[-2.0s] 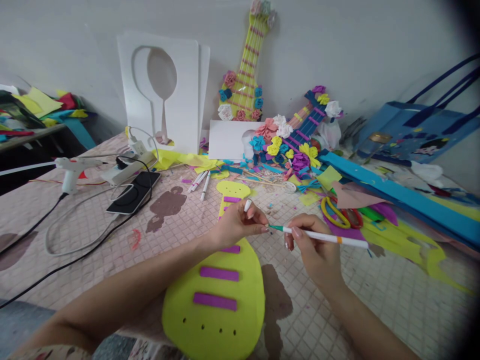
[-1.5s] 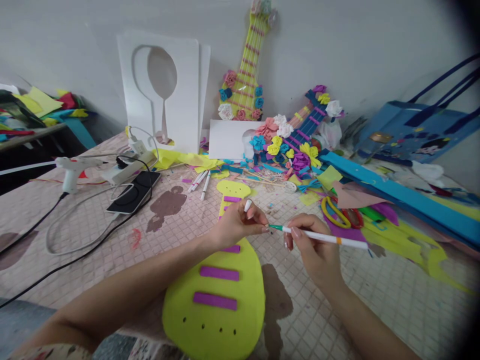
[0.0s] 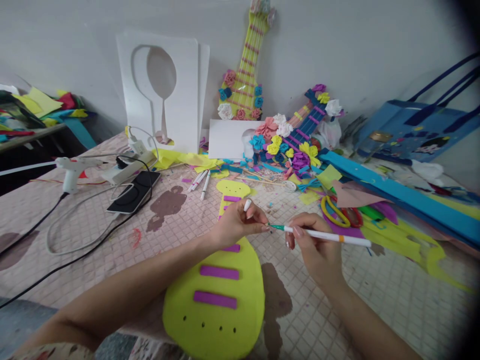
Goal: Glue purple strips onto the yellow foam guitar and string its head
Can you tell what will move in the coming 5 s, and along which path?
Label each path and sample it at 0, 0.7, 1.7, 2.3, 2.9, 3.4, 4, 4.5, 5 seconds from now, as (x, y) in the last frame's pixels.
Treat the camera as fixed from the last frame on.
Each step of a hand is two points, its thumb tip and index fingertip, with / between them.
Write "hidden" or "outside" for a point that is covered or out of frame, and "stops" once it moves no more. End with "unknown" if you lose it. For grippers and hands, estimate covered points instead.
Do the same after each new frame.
white marker with green tip: (321, 235) (321, 236) (320, 236) (326, 226) (331, 222) (334, 222) (318, 218) (299, 235) (307, 233)
white marker cap: (247, 205) (248, 205) (248, 206) (247, 193) hidden hidden (252, 202) (251, 208) (250, 209)
left hand: (273, 231)/(248, 218) (273, 232)/(248, 219) (272, 232)/(248, 220) (249, 209)/(244, 205) (266, 210)/(270, 208) (265, 210)/(269, 209) (269, 225)/(251, 212) (272, 231)/(252, 221) (267, 229)/(251, 222)
right hand: (293, 227)/(291, 231) (293, 228)/(291, 232) (293, 228)/(291, 232) (301, 217)/(300, 223) (306, 213)/(304, 220) (308, 213)/(306, 220) (302, 210)/(295, 208) (275, 228)/(276, 219) (290, 221)/(279, 210)

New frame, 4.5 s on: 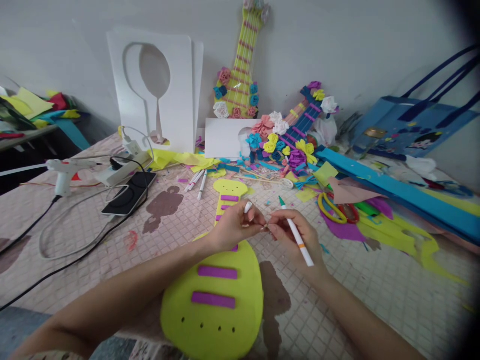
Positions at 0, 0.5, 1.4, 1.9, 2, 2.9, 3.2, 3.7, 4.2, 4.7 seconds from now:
white marker with green tip: (296, 233) (304, 231) (308, 221) stops
right hand: (272, 227)/(273, 218) (287, 219)/(276, 208) (288, 219)/(286, 222) (286, 220)/(285, 223) stops

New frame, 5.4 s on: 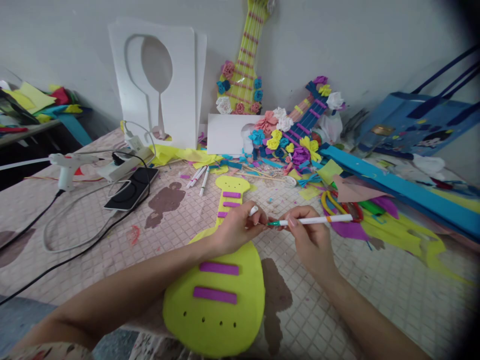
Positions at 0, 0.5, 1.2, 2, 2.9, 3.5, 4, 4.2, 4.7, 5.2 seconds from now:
white marker with green tip: (312, 220) (314, 220) (329, 210) (339, 210) (321, 220) (318, 220) stops
white marker cap: (253, 210) (253, 210) hidden hidden (248, 197) (248, 201) stops
left hand: (267, 227)/(254, 223) (267, 228)/(254, 223) (254, 199)/(256, 197) (268, 203)/(271, 201) (272, 218)/(250, 209) (270, 219)/(250, 213) stops
right hand: (289, 218)/(288, 222) (292, 217)/(290, 221) (309, 205)/(307, 209) (317, 202)/(316, 206) (300, 215)/(294, 212) (295, 216)/(290, 218) stops

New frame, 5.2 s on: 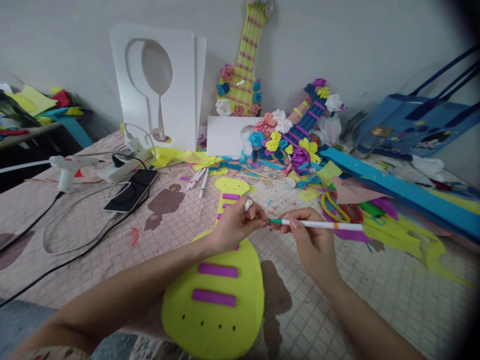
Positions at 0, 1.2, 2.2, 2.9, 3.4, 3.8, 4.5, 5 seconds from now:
white marker with green tip: (317, 224) (320, 224) (319, 225) (320, 224) (319, 225) (319, 226) (340, 213) (347, 211)
left hand: (269, 223)/(250, 217) (271, 223)/(249, 217) (272, 223)/(249, 218) (271, 224)/(250, 219) (272, 225)/(249, 219) (268, 224)/(250, 218) (256, 201)/(258, 200) (268, 212)/(273, 208)
right hand: (291, 219)/(288, 223) (294, 220)/(290, 224) (293, 221)/(290, 225) (294, 220)/(292, 224) (293, 220)/(289, 224) (293, 222)/(290, 226) (317, 206)/(313, 209) (323, 204)/(320, 207)

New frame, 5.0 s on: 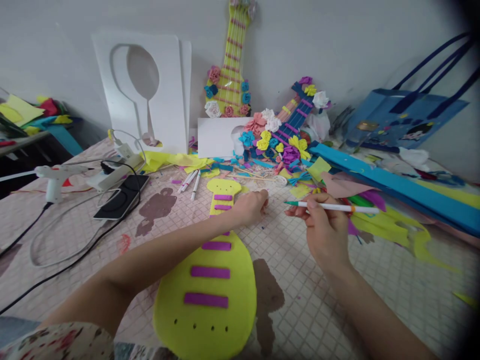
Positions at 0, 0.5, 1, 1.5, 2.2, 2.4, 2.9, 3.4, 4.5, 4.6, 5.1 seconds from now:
white marker with green tip: (331, 206) (330, 206) (331, 206) (311, 212) (304, 217) stops
left hand: (260, 211)/(264, 207) (261, 210)/(266, 208) (264, 211)/(268, 208) (260, 217)/(243, 214) (255, 218)/(239, 217) (255, 218)/(239, 218) (256, 219)/(240, 217) stops
right hand: (309, 200)/(306, 203) (309, 200)/(305, 203) (309, 200)/(306, 203) (291, 208)/(287, 211) (283, 214)/(279, 217) stops

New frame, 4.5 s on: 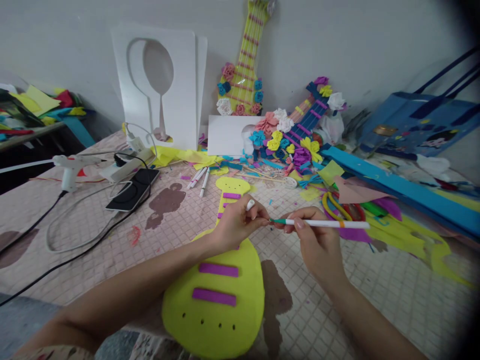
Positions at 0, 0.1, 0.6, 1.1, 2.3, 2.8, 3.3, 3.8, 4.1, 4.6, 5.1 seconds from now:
white marker with green tip: (320, 223) (320, 223) (321, 223) (321, 223) (321, 223) (334, 218) (346, 214) (351, 212) (352, 212) (317, 222) (312, 222)
white marker cap: (251, 204) (251, 204) (251, 205) (251, 205) (251, 206) (249, 196) (259, 192) (268, 189) (273, 187) (257, 200) (252, 200)
left hand: (271, 221)/(249, 217) (271, 220)/(250, 218) (271, 221)/(251, 218) (270, 221)/(251, 218) (269, 222)/(251, 220) (260, 212)/(248, 211) (253, 204)/(258, 204) (273, 205)/(279, 201) (268, 205)/(272, 201) (264, 220)/(258, 216) (259, 218)/(253, 215)
right hand: (295, 219)/(291, 222) (296, 219)/(291, 222) (294, 218)/(291, 221) (295, 218)/(291, 222) (296, 218)/(292, 222) (306, 212)/(302, 216) (320, 206)/(316, 209) (324, 203)/(322, 207) (325, 204)/(322, 206) (294, 213)/(290, 212) (291, 216)/(287, 214)

